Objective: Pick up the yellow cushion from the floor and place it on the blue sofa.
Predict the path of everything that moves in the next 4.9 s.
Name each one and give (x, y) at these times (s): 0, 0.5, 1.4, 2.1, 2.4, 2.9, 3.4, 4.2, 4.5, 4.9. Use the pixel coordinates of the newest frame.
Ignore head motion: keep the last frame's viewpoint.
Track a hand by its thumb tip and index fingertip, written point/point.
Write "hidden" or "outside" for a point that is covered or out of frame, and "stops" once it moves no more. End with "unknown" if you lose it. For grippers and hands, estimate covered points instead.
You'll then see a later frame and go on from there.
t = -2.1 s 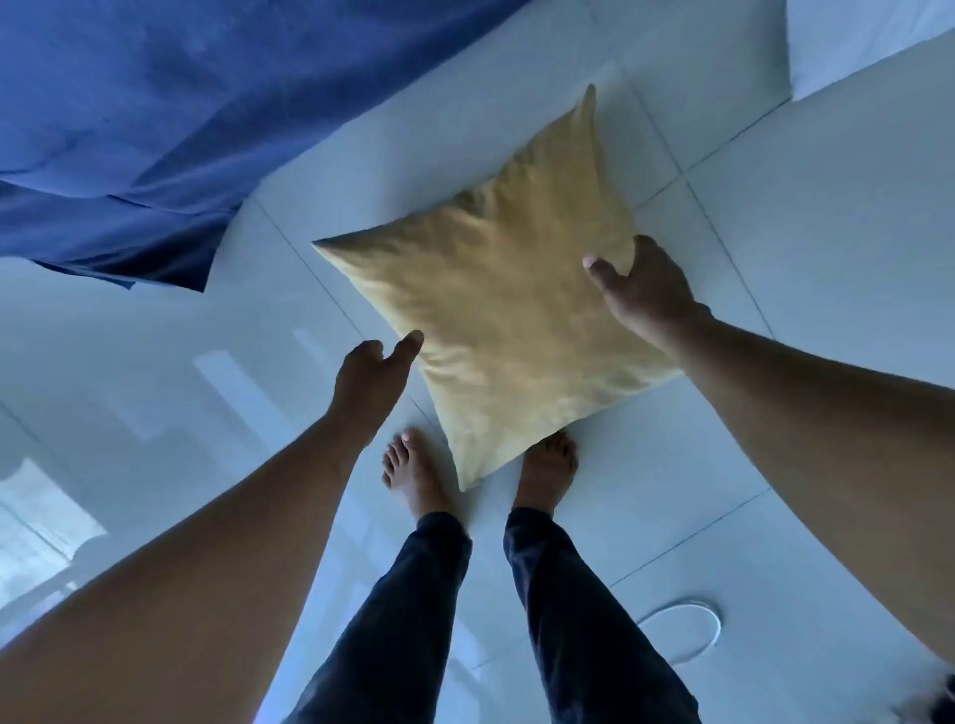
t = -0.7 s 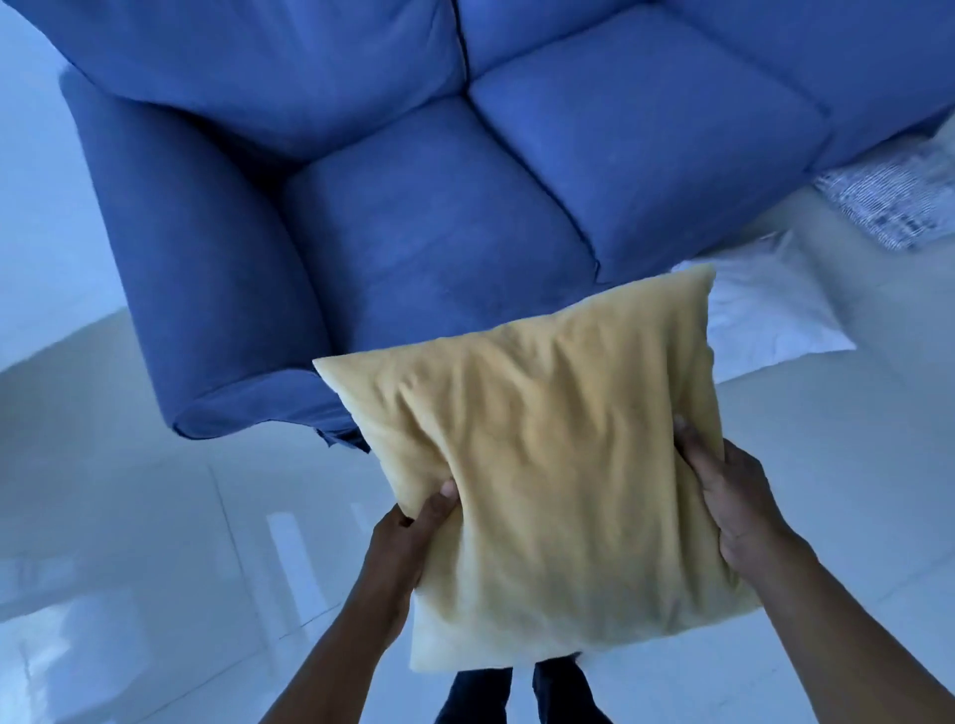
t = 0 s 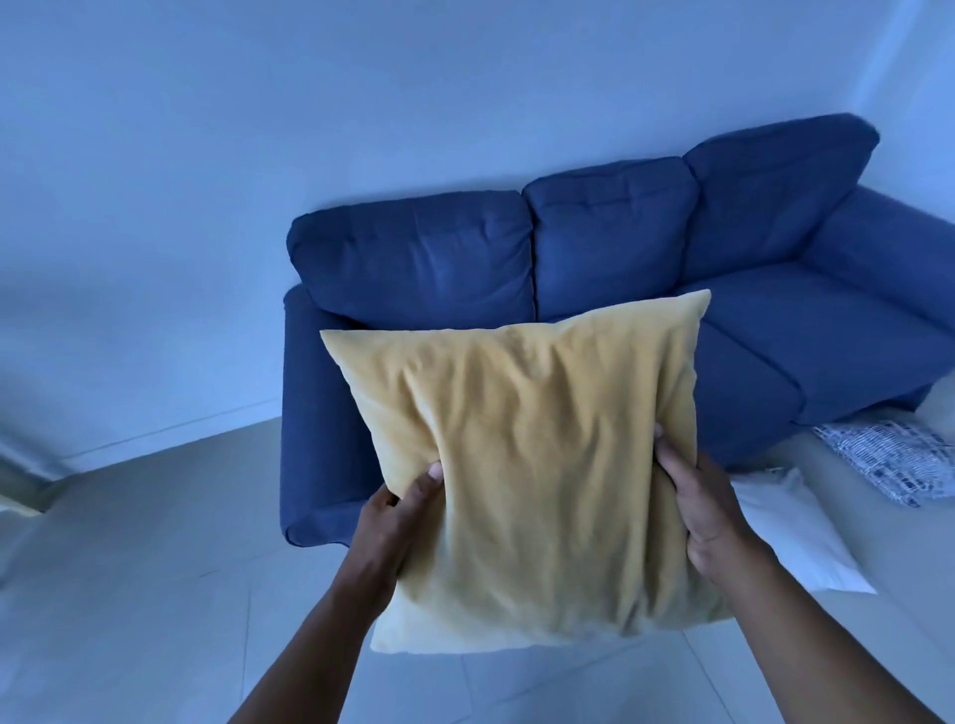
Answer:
yellow cushion: (540, 481) (503, 431) (457, 328) (456, 330) (446, 320) (445, 326) (444, 323) (446, 313) (449, 326) (452, 322)
left hand: (443, 468)/(443, 469) (407, 412)/(412, 420) (388, 310)/(384, 316) (409, 304)/(399, 305) (404, 300)/(390, 299) (404, 318)/(393, 312) (375, 293)/(368, 294) (359, 264)/(361, 264) stops
right hand: (647, 421)/(636, 426) (586, 359)/(584, 370) (506, 289)/(506, 279) (494, 288)/(493, 279) (482, 285)/(484, 275) (485, 295)/(489, 290) (491, 255)/(491, 249) (492, 223)/(493, 223) (496, 229)/(499, 230) (497, 225)/(502, 226)

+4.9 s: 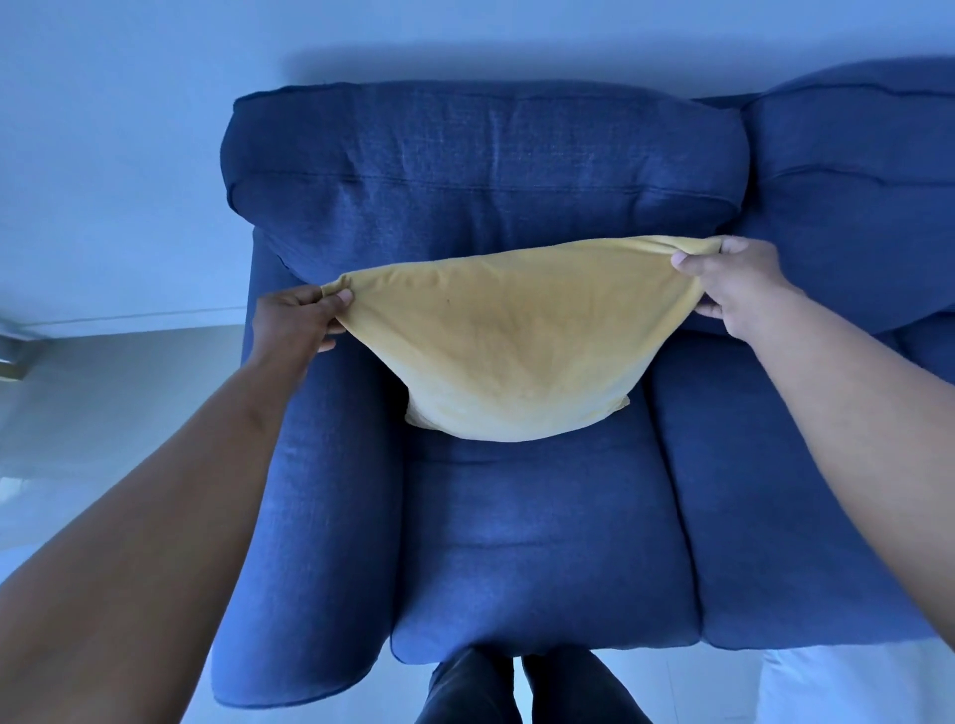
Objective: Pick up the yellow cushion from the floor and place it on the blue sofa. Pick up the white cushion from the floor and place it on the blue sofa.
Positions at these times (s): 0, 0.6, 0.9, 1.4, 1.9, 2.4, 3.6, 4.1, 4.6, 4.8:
white cushion: (843, 687) (843, 687) (843, 687) (843, 687) (843, 687) (843, 687) (843, 687) (843, 687) outside outside
left hand: (349, 290)/(346, 291) (309, 292)/(315, 305) (347, 380)/(358, 398) (603, 471)/(596, 436) (928, 703)/(914, 604) outside outside (876, 623)/(850, 600) (942, 681)/(931, 677) outside
right hand: (671, 250)/(683, 251) (695, 255)/(702, 258) (718, 338)/(709, 341) (783, 529)/(827, 503) outside outside outside outside outside outside

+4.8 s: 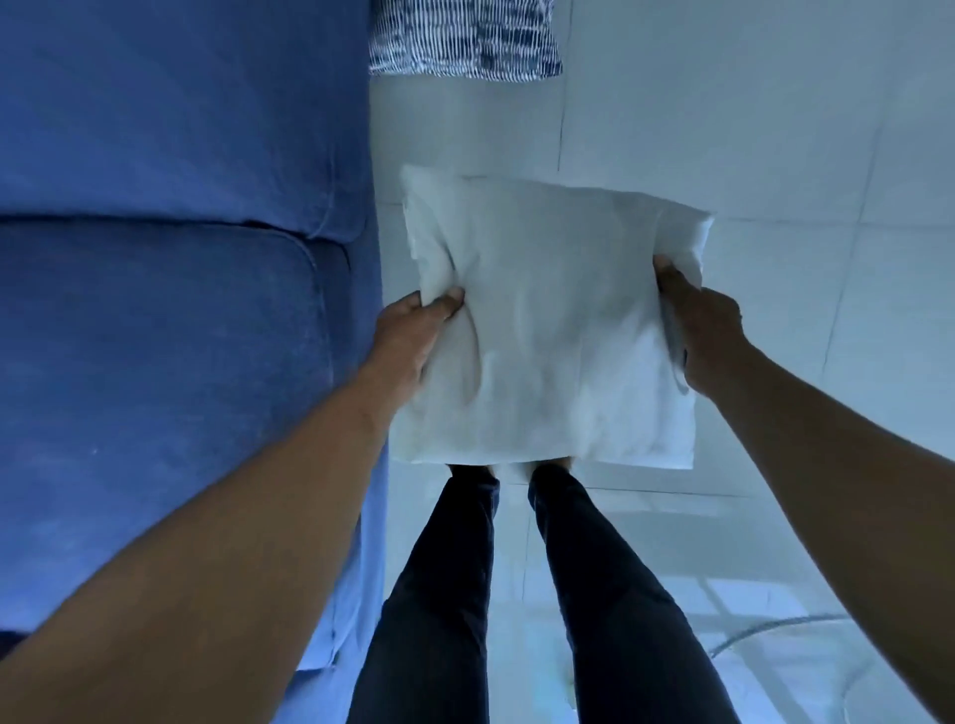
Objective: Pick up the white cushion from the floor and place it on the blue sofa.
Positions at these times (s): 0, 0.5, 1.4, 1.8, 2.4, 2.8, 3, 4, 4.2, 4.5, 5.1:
white cushion: (552, 321) (523, 348) outside outside outside outside outside outside outside outside outside
left hand: (465, 297)/(463, 299) (198, 414)/(246, 390) unknown
right hand: (661, 254)/(672, 290) outside/(873, 248) unknown

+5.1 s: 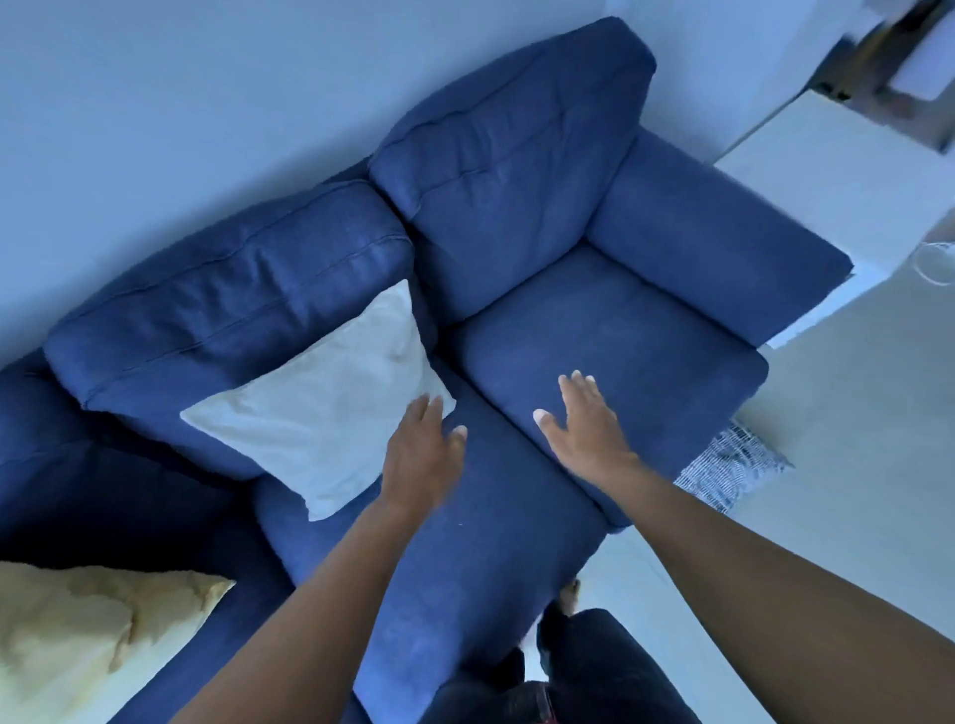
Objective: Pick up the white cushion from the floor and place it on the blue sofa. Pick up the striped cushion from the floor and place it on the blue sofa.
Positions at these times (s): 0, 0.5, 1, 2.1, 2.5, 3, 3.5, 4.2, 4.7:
striped cushion: (731, 466) (731, 466) (731, 466) (731, 466) (731, 466) (713, 451) (777, 461) outside (912, 291)
left hand: (462, 424)/(438, 394) (668, 447)/(639, 397) (860, 498)/(827, 437) (798, 423)/(776, 402) (731, 425)/(712, 409) (686, 414)/(668, 412) (745, 428)/(735, 436) (900, 365)/(905, 364) (817, 299)/(813, 287)
right hand: (548, 412)/(573, 379) (750, 470)/(784, 440) (947, 517)/outside (839, 446)/(859, 447) (767, 453)/(784, 457) (748, 449)/(748, 472) (816, 461)/(820, 468) outside outside

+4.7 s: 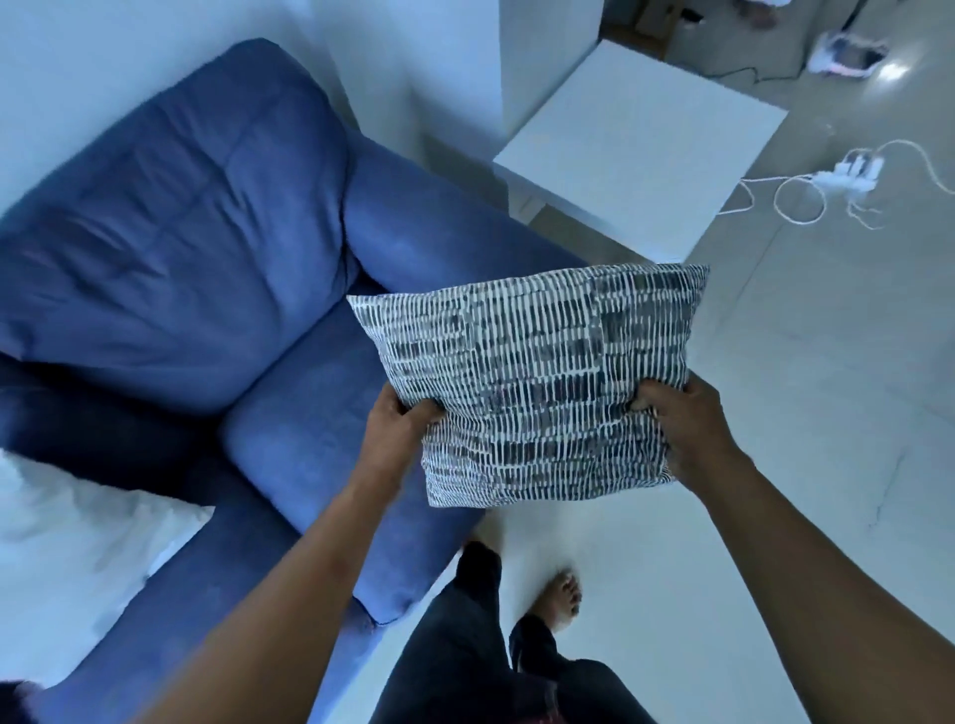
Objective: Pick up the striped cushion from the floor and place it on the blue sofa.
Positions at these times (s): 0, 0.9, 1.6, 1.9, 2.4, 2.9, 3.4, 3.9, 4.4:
striped cushion: (537, 385) (263, 299) (232, 297) (236, 291) (233, 295) (221, 287) (219, 293) (231, 296) (220, 287)
left hand: (433, 411)/(430, 394) (173, 362)/(160, 349) (179, 348)/(168, 355) (153, 336)/(146, 334) (152, 357)/(145, 354) (133, 334)/(140, 347) (164, 364)/(164, 369) (162, 347)/(152, 355) (127, 335)/(133, 337)
right hand: (635, 405)/(638, 393) (321, 228)/(318, 222) (273, 242)/(267, 225) (284, 233)/(280, 220) (288, 235)/(290, 230) (251, 224)/(285, 221) (256, 263)/(271, 254) (273, 243)/(302, 229) (275, 216)/(285, 213)

